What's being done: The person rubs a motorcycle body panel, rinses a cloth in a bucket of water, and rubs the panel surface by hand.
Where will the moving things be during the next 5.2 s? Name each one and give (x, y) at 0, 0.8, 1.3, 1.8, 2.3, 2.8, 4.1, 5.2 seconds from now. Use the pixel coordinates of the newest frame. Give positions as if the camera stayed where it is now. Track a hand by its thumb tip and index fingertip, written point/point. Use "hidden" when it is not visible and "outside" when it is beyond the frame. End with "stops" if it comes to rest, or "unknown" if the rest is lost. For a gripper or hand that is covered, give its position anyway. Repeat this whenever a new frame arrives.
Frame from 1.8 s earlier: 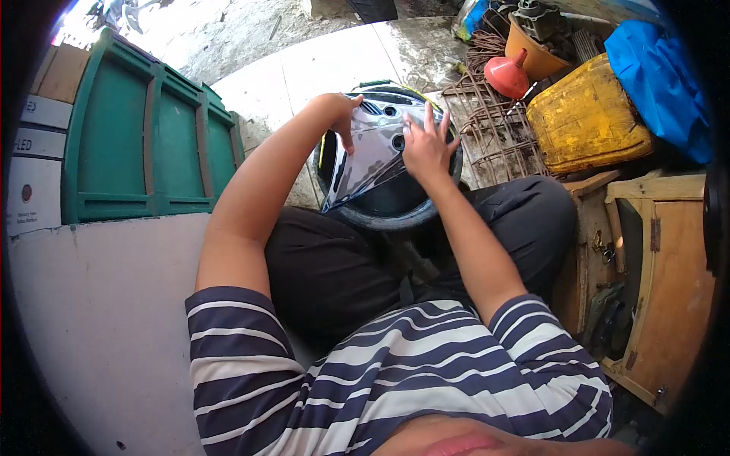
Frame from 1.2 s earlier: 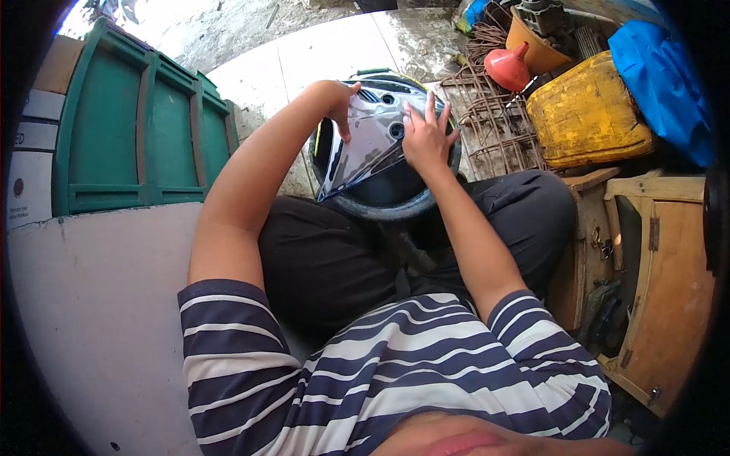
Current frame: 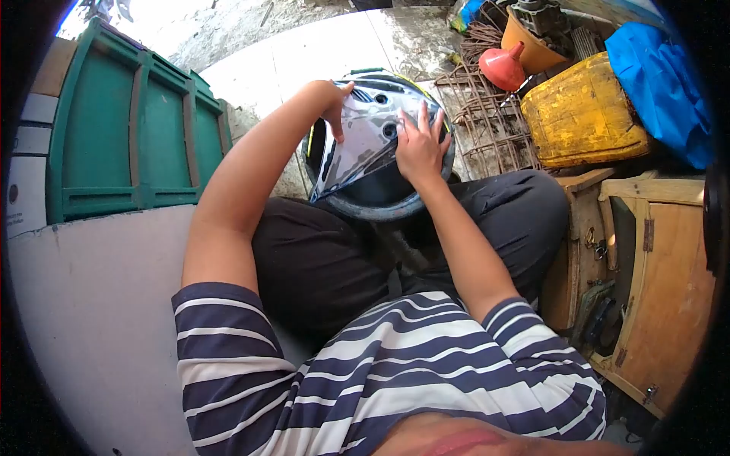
right hand: (400, 129)/(400, 113) (400, 126)/(401, 111) (401, 124)/(402, 109) (398, 112)/(398, 99) (393, 103)/(394, 92) (396, 105)/(395, 92) (403, 113)/(409, 97) (415, 107)/(418, 100)

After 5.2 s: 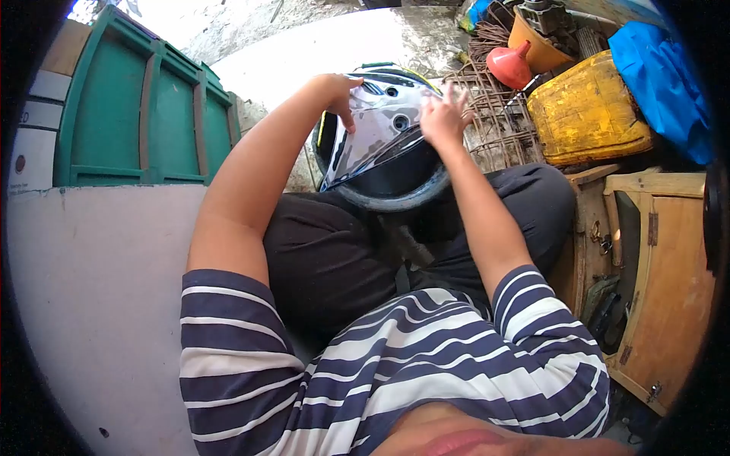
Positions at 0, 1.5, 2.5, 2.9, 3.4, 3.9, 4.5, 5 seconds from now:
left hand: (346, 133)/(361, 77) (348, 133)/(360, 80) (348, 133)/(361, 79) (348, 133)/(361, 79) (349, 133)/(362, 79) (349, 133)/(363, 79) (351, 134)/(366, 91) (359, 127)/(368, 90)
right hand: (424, 101)/(427, 94) (418, 98)/(423, 93) (412, 95)/(406, 91) (409, 88)/(403, 87) (410, 93)/(406, 92) (413, 100)/(408, 99) (419, 102)/(415, 98) (436, 75)/(434, 70)

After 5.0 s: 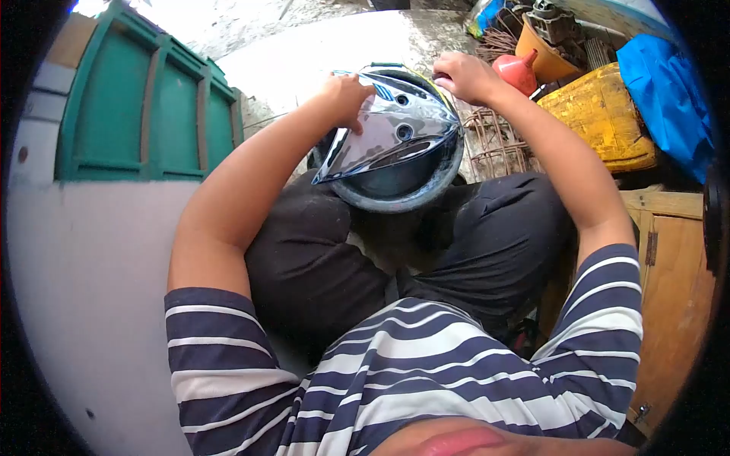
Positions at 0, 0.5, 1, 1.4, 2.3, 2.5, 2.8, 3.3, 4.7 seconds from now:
camouflage-patterned motorcycle body panel: (380, 129) (381, 129) (382, 129) (367, 118) (372, 116) stops
small gray rubbing cloth: (440, 78) (436, 96) (432, 92) (431, 93) (413, 102) (413, 105) hidden hidden hidden
left hand: (358, 130)/(369, 93) (369, 122)/(369, 86) (352, 155)/(382, 89) (327, 134)/(378, 82) (368, 130)/(380, 82) stops
right hand: (439, 81)/(437, 75) (435, 101)/(432, 96) (431, 97)/(427, 90) (433, 97)/(427, 90) (419, 111)/(412, 104) stops

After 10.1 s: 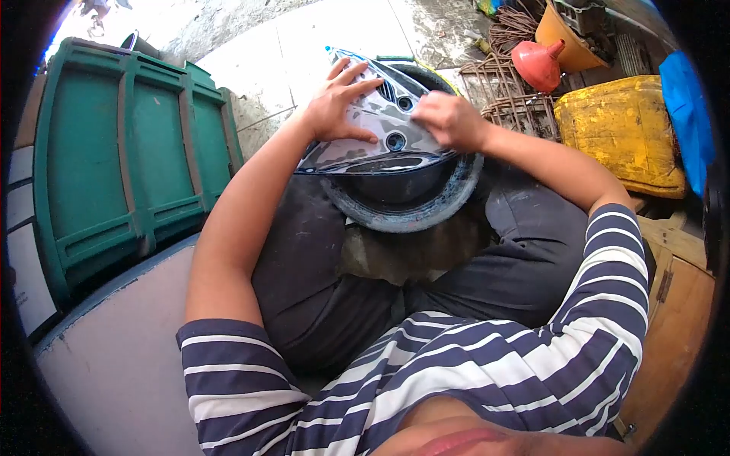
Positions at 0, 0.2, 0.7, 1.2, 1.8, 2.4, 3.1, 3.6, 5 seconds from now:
right hand: (422, 123)/(417, 118) (423, 128)/(416, 124) (423, 125)/(417, 119) (423, 128)/(418, 122) (428, 110)/(426, 105) (423, 123)/(419, 117) (429, 110)/(426, 105) (428, 109)/(424, 103) (432, 123)/(424, 116)

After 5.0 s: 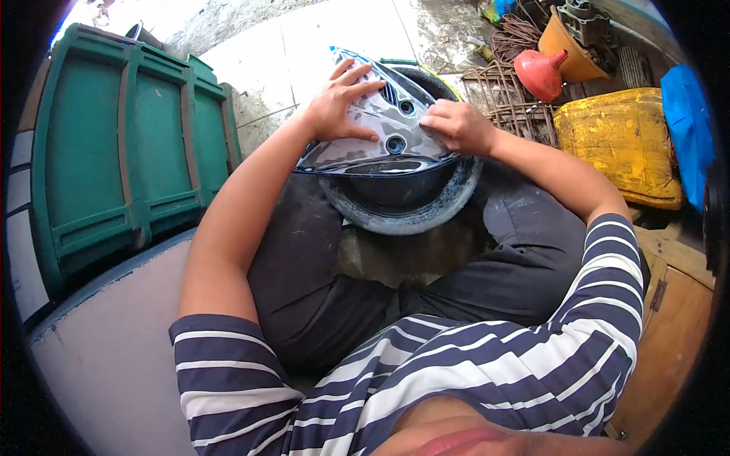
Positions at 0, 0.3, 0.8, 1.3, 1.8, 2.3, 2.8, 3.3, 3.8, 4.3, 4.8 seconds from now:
right hand: (433, 128)/(426, 120) (433, 126)/(426, 118) (436, 126)/(428, 116) (438, 125)/(429, 117) (434, 121)/(426, 111) (433, 117)/(426, 106) (434, 115)/(426, 108) (430, 123)/(423, 115) (432, 127)/(425, 120) (430, 120)/(425, 113) (459, 80)/(453, 74)

